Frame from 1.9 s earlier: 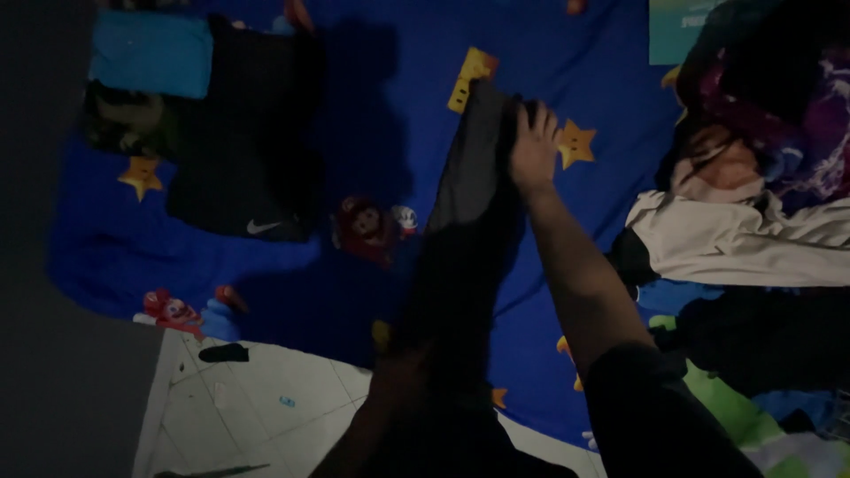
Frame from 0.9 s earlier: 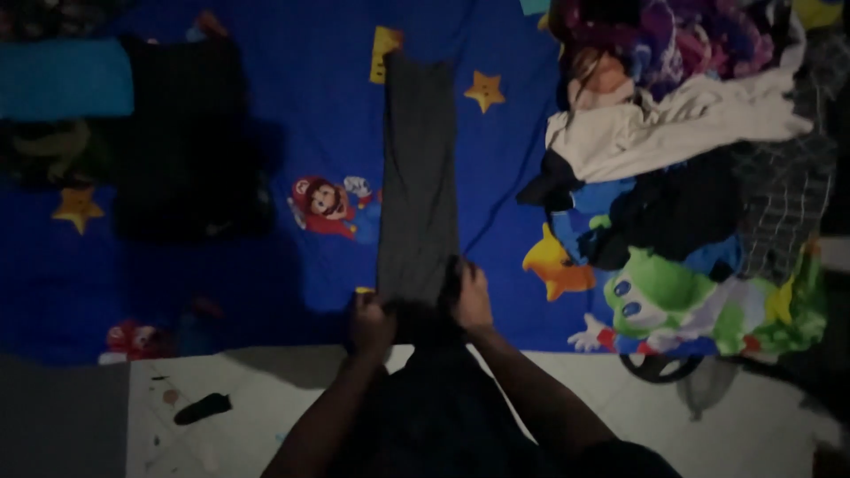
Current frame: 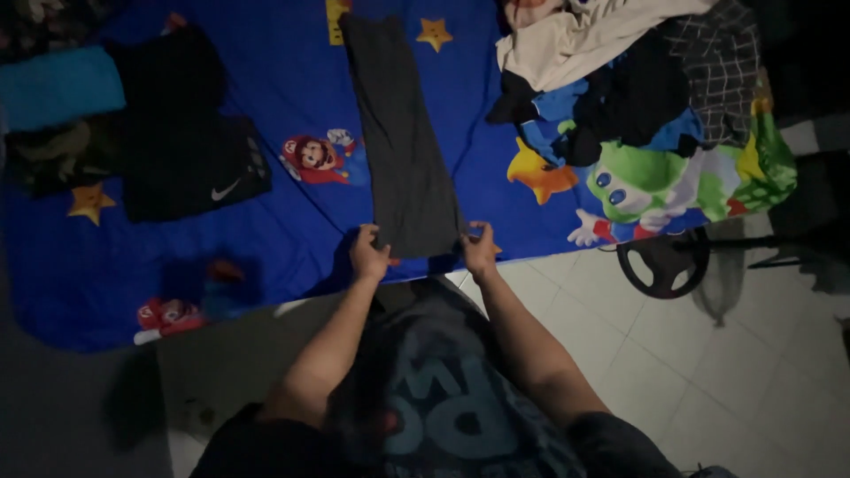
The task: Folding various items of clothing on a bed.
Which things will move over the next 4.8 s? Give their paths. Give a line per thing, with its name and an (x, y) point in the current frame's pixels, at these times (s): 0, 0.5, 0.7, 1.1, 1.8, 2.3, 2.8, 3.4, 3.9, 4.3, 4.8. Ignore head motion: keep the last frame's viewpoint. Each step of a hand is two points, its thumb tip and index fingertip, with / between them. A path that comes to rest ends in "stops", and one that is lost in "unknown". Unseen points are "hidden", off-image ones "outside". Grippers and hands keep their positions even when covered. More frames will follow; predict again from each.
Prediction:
dark gray garment: (401, 139) (401, 148) (398, 144) (400, 135) (396, 132) (393, 137) (398, 135) (401, 152) (404, 163) (407, 171) (410, 161)
left hand: (389, 245)/(378, 229) (383, 272)/(396, 250) (391, 257)/(396, 243) (403, 244)/(402, 240) (398, 184)/(383, 164) (382, 236)/(379, 226) (393, 245)/(408, 210) (401, 240)/(408, 229) (405, 258)/(410, 251) (410, 256)/(411, 245) (409, 240)/(408, 243)
right hand: (459, 234)/(468, 225) (461, 245)/(454, 232) (462, 247)/(456, 229) (474, 216)/(467, 212) (462, 181)/(464, 173) (453, 220)/(430, 188) (447, 213)/(426, 189) (461, 221)/(446, 207) (461, 248)/(459, 224) (479, 243)/(466, 234) (478, 231)/(466, 222)

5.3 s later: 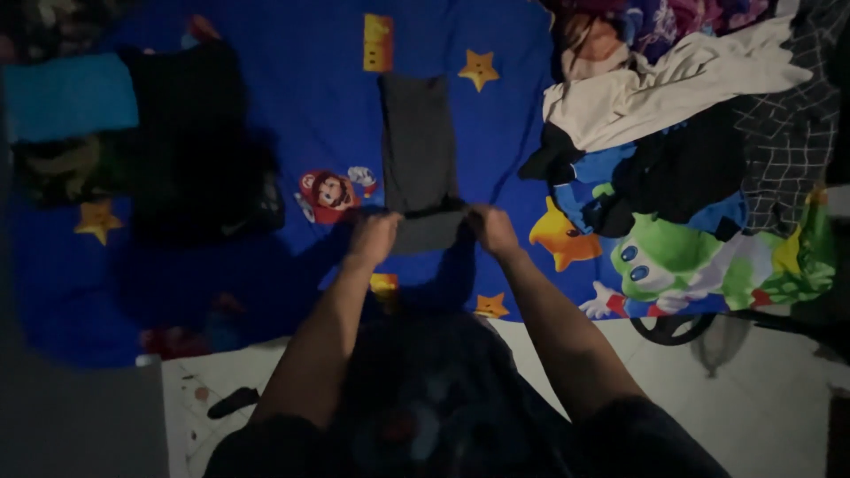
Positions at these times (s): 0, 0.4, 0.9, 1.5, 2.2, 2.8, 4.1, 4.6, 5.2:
dark gray garment: (421, 170) (413, 157) (413, 160) (413, 160) (413, 160) (423, 170) (413, 149) stops
left hand: (396, 226)/(402, 220) (397, 225)/(407, 197) (402, 217)/(407, 192) (416, 228)/(403, 187) (396, 236)/(402, 206) (403, 232)/(406, 227) (400, 206)/(412, 169) (366, 220)/(369, 175) (396, 207)/(407, 165)
right hand: (470, 218)/(465, 210) (446, 228)/(433, 191) (442, 220)/(423, 187) (434, 226)/(437, 187) (470, 230)/(452, 206) (491, 234)/(487, 238) (445, 198)/(426, 169) (481, 201)/(467, 167) (441, 197)/(422, 167)

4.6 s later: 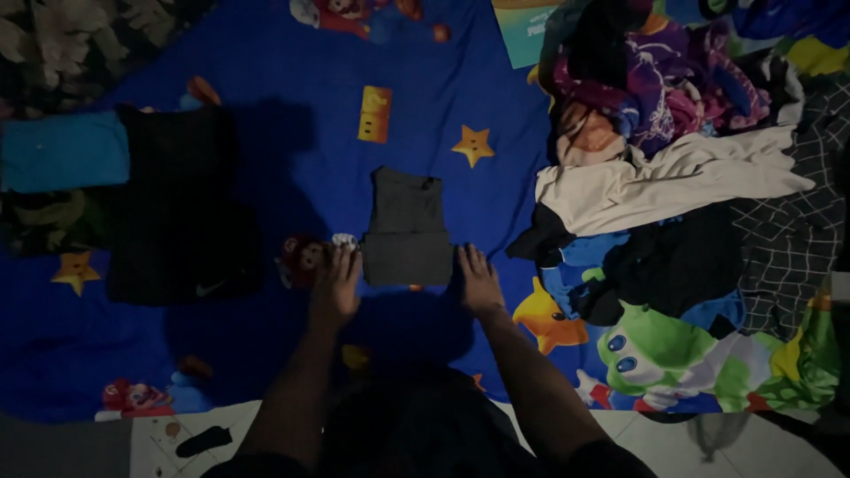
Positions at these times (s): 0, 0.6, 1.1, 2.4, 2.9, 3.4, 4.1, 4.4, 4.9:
dark gray garment: (406, 231) (406, 231) (406, 231) (389, 209) (378, 197) (378, 197) (378, 198) (362, 181) (392, 242)
left hand: (353, 294)/(360, 252) (385, 280)/(400, 241) (384, 284)/(401, 252) (342, 194)/(334, 185) (377, 220)/(379, 192) (377, 218)/(372, 183) (306, 250)/(309, 226) (296, 246)/(299, 222) (329, 261)/(332, 237)
right hand: (471, 283)/(460, 249) (432, 274)/(416, 243) (438, 279)/(428, 253) (430, 196)/(442, 186) (381, 225)/(386, 189) (393, 228)/(400, 190) (362, 223)/(355, 182) (368, 199)/(376, 176) (420, 271)/(441, 257)

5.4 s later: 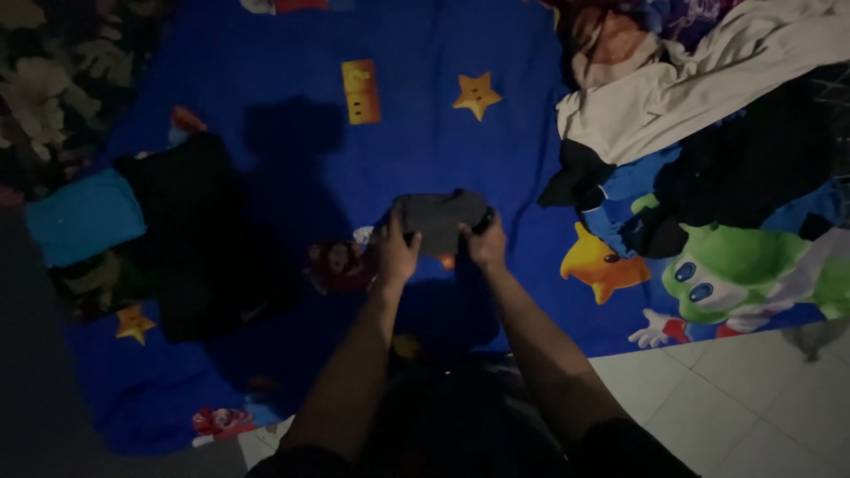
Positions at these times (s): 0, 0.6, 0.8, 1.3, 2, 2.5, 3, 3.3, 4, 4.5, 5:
dark gray garment: (441, 222) (466, 247) (476, 258) (447, 287) (330, 393) (274, 394) (205, 364) (197, 347) (80, 313) (38, 305) (68, 290)
left hand: (418, 233)/(395, 213) (442, 249)/(420, 232) (458, 270)/(434, 254) (426, 311)/(403, 301) (308, 439)/(284, 426) (257, 440)/(224, 432) (182, 412)/(147, 403) (171, 370)/(133, 360) (22, 336)/(0, 314) (23, 327)/outside (76, 311)/(40, 284)
right hand: (458, 223)/(489, 210) (486, 251)/(496, 238) (502, 265)/(512, 248) (470, 287)/(470, 268) (347, 385)/(346, 367) (283, 391)/(278, 367) (227, 354)/(217, 339) (189, 355)/(186, 334) (85, 328)/(91, 292) (46, 343)/outside (57, 342)/(31, 300)

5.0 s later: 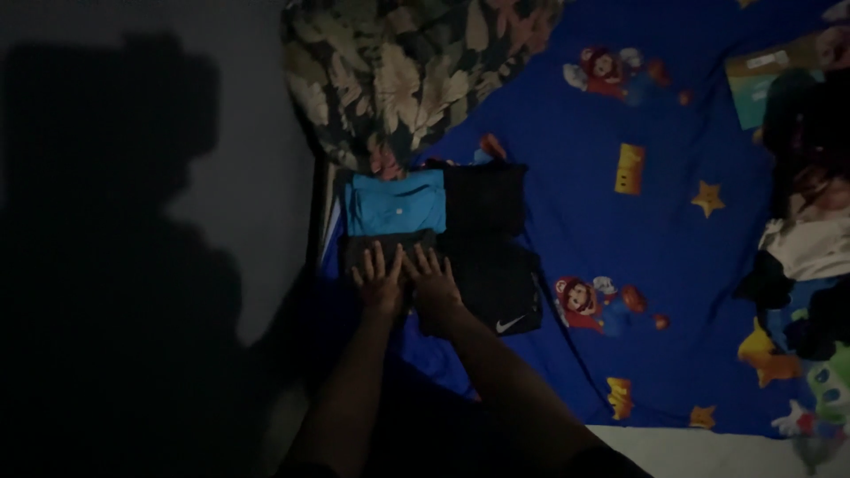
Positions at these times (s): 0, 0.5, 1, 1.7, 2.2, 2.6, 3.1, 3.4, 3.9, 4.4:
white T-shirt with black sleeves: (807, 247) (807, 247) (807, 247) (807, 247) (807, 247) (807, 247) (807, 247) (807, 247) (807, 247) (848, 213)
left hand: (399, 278)/(402, 245) (408, 284)/(397, 253) (503, 337)/(510, 300) (624, 369)/(624, 331) (619, 378)/(618, 343) (715, 371)/(715, 337) (775, 362)/(766, 333) (747, 351)/(749, 321) (777, 320)/(772, 294) (718, 295)/(705, 280)
right hand: (409, 301)/(401, 257) (493, 322)/(485, 282) (547, 340)/(555, 308) (647, 365)/(653, 338) (695, 391)/(707, 366) (785, 395)/(800, 375) (831, 380)/(845, 362) (833, 360)/outside (840, 333)/outside outside

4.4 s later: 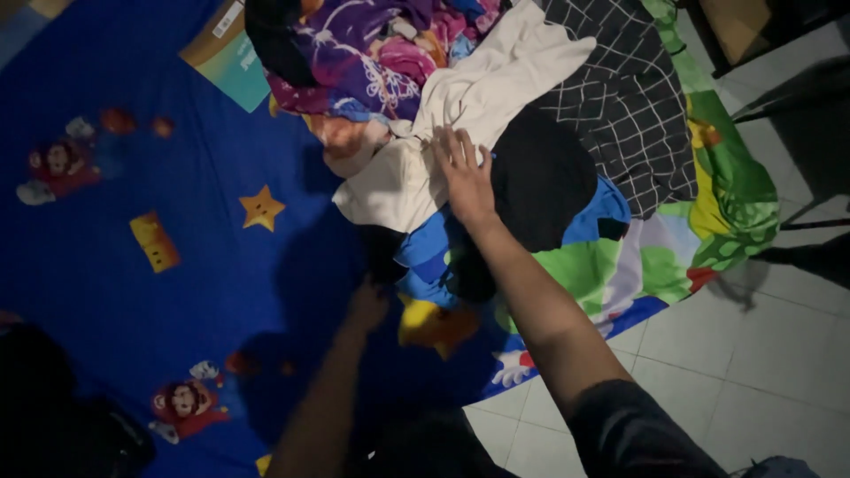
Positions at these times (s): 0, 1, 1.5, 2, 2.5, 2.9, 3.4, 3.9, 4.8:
white T-shirt with black sleeves: (454, 122) (459, 246) (433, 323) (434, 341) (449, 344) (453, 327) (452, 331) (439, 346) (380, 365)
left hand: (390, 295)/(381, 279) (365, 349)/(354, 342) (320, 394)/(320, 392) (330, 398)/(316, 391) (376, 352)/(348, 327) (381, 333)/(376, 327) (375, 337)/(368, 331) (333, 371)/(333, 365) (236, 443)/(229, 447)
right hand: (453, 172)/(434, 142) (487, 327)/(479, 318) (491, 397)/(491, 383) (473, 370)/(471, 355) (428, 310)/(401, 287) (420, 318)/(413, 290) (461, 301)/(467, 286) (465, 332)/(453, 308) (421, 309)/(411, 289)

